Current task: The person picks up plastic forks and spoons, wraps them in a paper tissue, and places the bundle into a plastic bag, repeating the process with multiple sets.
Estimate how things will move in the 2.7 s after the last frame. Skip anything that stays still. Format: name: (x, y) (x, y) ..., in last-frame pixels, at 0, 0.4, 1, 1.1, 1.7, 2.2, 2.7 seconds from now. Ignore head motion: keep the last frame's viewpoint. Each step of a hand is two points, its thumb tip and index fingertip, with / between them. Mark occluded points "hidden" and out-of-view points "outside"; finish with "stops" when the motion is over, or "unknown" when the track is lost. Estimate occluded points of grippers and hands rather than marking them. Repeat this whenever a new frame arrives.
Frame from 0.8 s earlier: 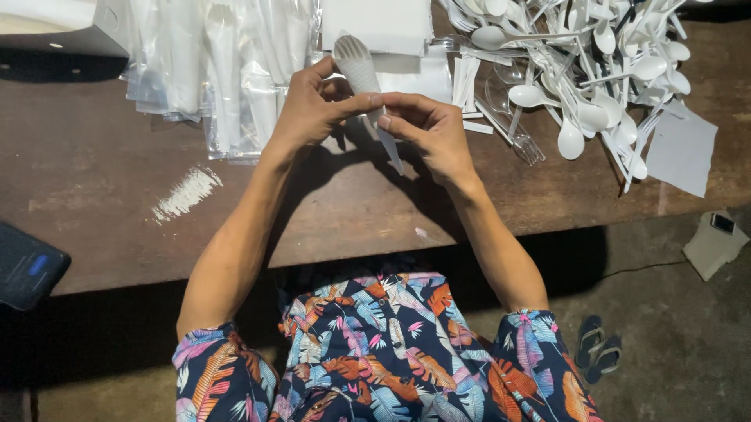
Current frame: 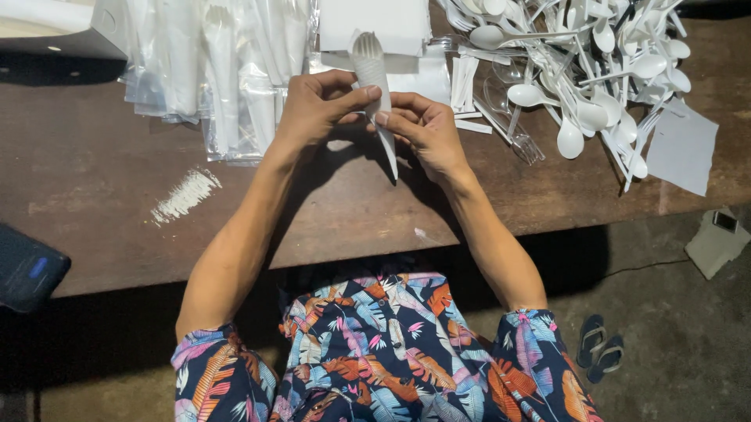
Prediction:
white plastic fork and spoon wrapped in tissue: (378, 102) (388, 92) (360, 83) (354, 77) (375, 105) (405, 72) (443, 53)
left hand: (378, 92)/(372, 88) (350, 60)/(355, 58) (363, 62)/(388, 68) (355, 57)/(381, 61) (383, 92)/(404, 114) (397, 109)/(414, 118) (399, 118)/(403, 131)
right hand: (379, 119)/(378, 101) (386, 111)/(390, 92) (371, 131)/(366, 126) (370, 142)/(364, 138) (384, 83)/(375, 92) (416, 55)/(405, 55) (464, 28)/(450, 24)

